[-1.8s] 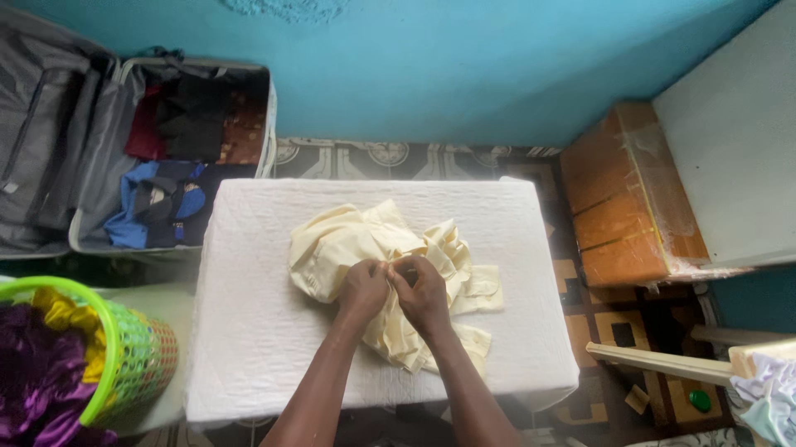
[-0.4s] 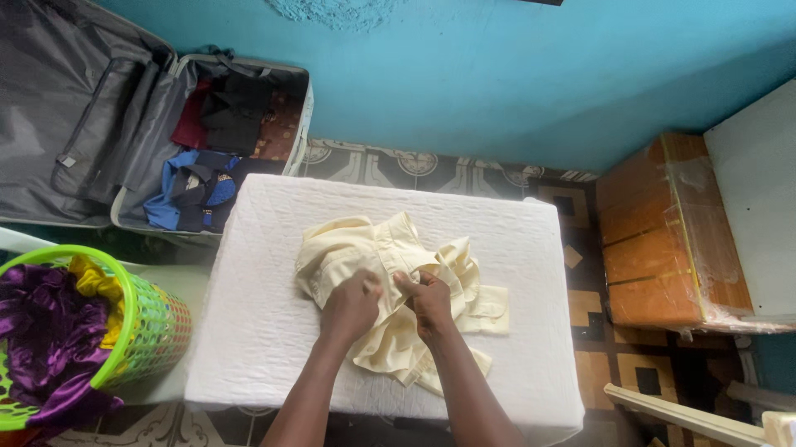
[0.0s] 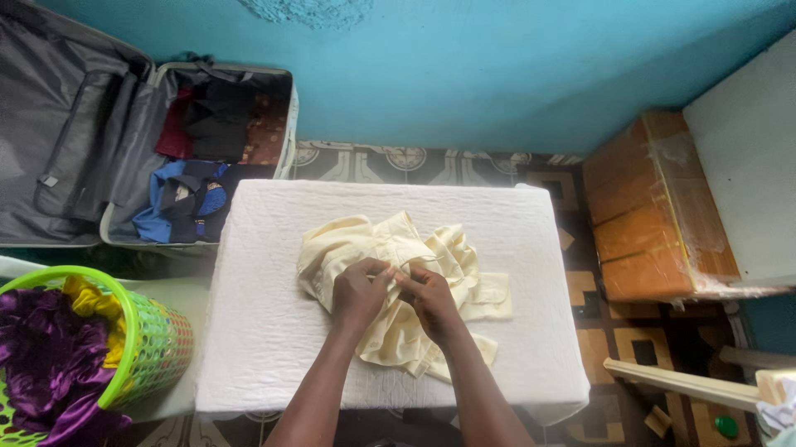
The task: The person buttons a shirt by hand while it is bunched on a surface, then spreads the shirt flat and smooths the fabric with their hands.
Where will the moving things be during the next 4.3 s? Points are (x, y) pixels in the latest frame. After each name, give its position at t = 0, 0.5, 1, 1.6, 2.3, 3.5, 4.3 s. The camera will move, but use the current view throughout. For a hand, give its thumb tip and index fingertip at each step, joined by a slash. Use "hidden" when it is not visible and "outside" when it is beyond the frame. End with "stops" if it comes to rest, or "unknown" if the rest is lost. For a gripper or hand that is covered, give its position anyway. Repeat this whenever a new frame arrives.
cream button-up shirt: (396, 289) (389, 290) (395, 302) stops
right hand: (396, 275)/(394, 279) (403, 269)/(400, 271) (401, 264)/(405, 261) (396, 264)/(391, 260) (393, 273)/(396, 266) (403, 264)/(404, 263) (413, 251)/(400, 261)

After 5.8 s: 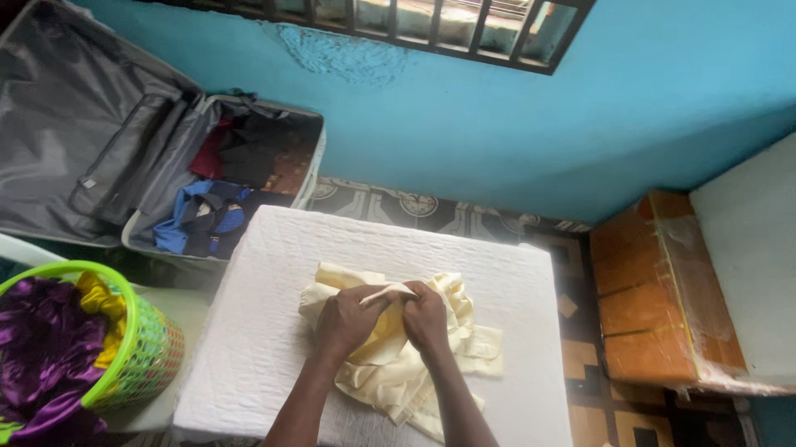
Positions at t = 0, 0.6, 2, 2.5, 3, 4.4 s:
left hand: (393, 296)/(386, 291) (356, 266)/(368, 286) (385, 278)/(381, 309) (354, 267)/(359, 279) (391, 286)/(386, 284) (395, 282)/(405, 290)
right hand: (408, 294)/(400, 285) (411, 292)/(395, 289) (415, 287)/(407, 285) (390, 324)/(385, 285) (405, 290)/(406, 279) (409, 305)/(403, 283)

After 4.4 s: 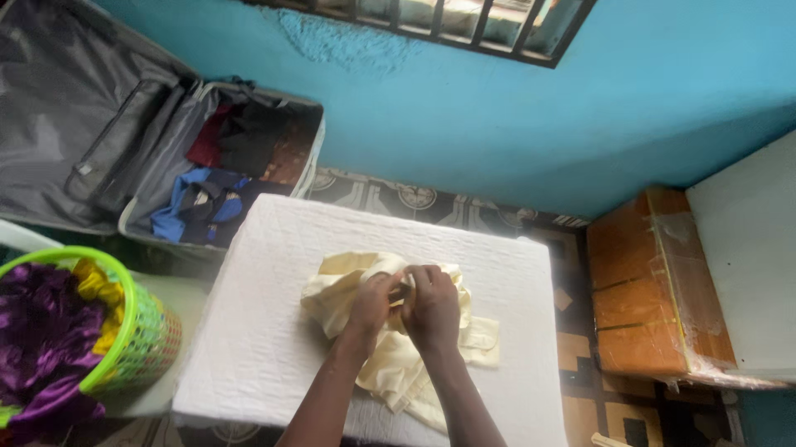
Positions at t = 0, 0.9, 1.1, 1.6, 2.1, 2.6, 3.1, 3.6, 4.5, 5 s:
cream button-up shirt: (392, 330) (378, 331) (377, 327) (385, 326) (393, 327) (391, 325) (381, 320) (368, 319) (383, 327) (362, 336)
left hand: (395, 273)/(405, 282) (375, 270)/(367, 246) (382, 278)/(376, 238) (381, 283)/(382, 261) (341, 266)/(345, 268) (355, 264)/(349, 256) (347, 288)/(329, 264) (306, 272)/(316, 264) (322, 269)/(327, 266) (225, 315)/(257, 298)
right hand: (409, 296)/(403, 274) (385, 270)/(378, 273) (396, 271)/(388, 273) (427, 273)/(421, 267) (406, 275)/(403, 270) (428, 255)/(392, 261) (423, 254)/(397, 252) (399, 263)/(391, 265) (415, 273)/(411, 269) (362, 282)/(358, 247)

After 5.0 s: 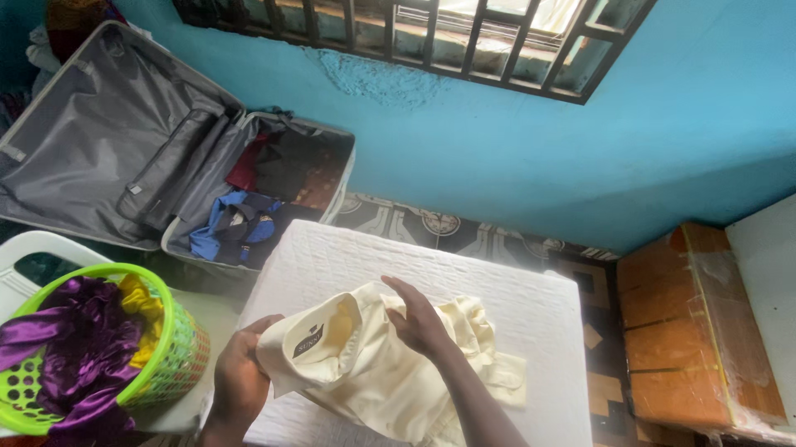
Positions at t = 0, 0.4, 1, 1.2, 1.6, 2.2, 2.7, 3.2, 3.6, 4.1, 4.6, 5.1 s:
cream button-up shirt: (386, 370) (369, 366) (406, 307) (437, 271) (459, 237) (504, 298) (471, 293) (572, 242) (742, 282) (543, 339) (473, 311) (448, 322)
left hand: (253, 341)/(285, 325) (252, 331)/(292, 323) (332, 261)/(327, 243) (352, 181)/(346, 175) (357, 109)/(355, 107) (357, 194)/(358, 183) (356, 175)/(351, 175) (512, 181)/(484, 190) (751, 394)/(738, 383) (418, 335)/(416, 334) (344, 345)/(343, 348) (316, 428)/(289, 412)
right hand: (388, 315)/(385, 278) (350, 303)/(335, 283) (465, 226)/(464, 230) (520, 192)/(529, 195) (563, 191)/(569, 191) (642, 221)/(628, 230) (593, 216)/(591, 224) outside outside (538, 153)/(540, 150) (431, 175)/(434, 168) (379, 226)/(377, 211)

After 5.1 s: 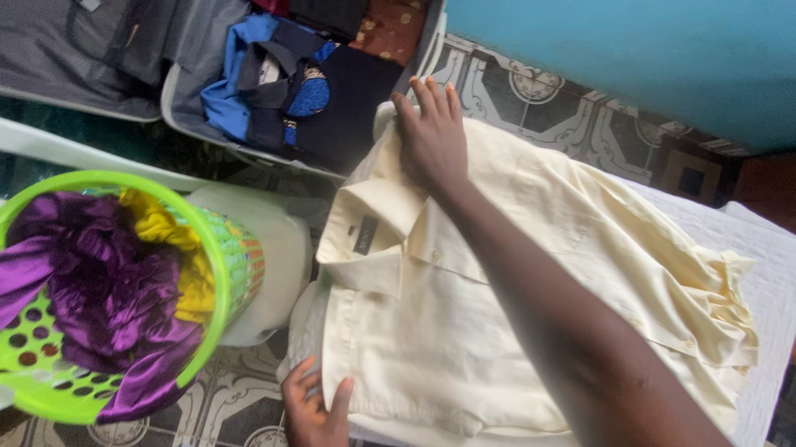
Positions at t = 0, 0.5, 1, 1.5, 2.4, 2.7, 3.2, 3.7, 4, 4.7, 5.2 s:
cream button-up shirt: (522, 286) (424, 280) (424, 280) (493, 285) (555, 281) (562, 292) (455, 293) (474, 292) (492, 316) (533, 321) (545, 323)
left hand: (346, 381)/(311, 362) (259, 426)/(237, 423) (464, 245)/(452, 246) (621, 229)/(592, 221) (651, 195)/(653, 180) (643, 265)/(626, 262) outside/(519, 434) outside (607, 429)/(618, 409) (629, 343)/(630, 335) (644, 303)/(634, 302)
right hand: (402, 120)/(397, 95) (481, 344)/(495, 323) (610, 282)/(610, 281) (599, 236)/(603, 208) (695, 213)/(706, 216) (681, 301)/(688, 294) (580, 399)/(587, 409) (612, 392)/(618, 363) (583, 411)/(591, 393) (656, 414)/(654, 416) (650, 350)/(657, 354)

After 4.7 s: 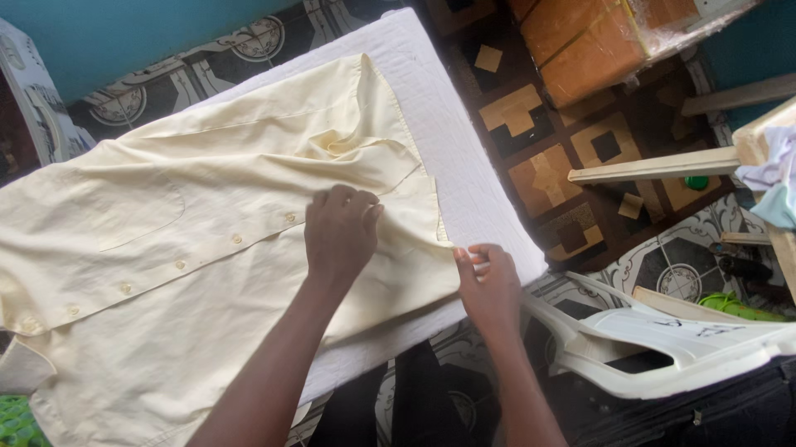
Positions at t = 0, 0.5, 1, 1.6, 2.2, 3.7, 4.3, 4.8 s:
cream button-up shirt: (224, 255) (227, 254) (217, 243) (226, 229) (232, 211) (260, 198) (244, 250) (294, 241)
left hand: (379, 208)/(373, 201) (339, 169)/(335, 173) (354, 195)/(357, 182) (369, 83)/(353, 76) (346, 35)/(362, 27) outside (150, 388)/(146, 401) (127, 393)/(124, 399)
right hand: (460, 252)/(473, 253) (427, 199)/(437, 198) (422, 163)/(429, 152) (405, 156)/(416, 144) (425, 147)/(430, 149) (443, 171)/(463, 167) (468, 275)/(475, 268) (498, 312)/(510, 306)

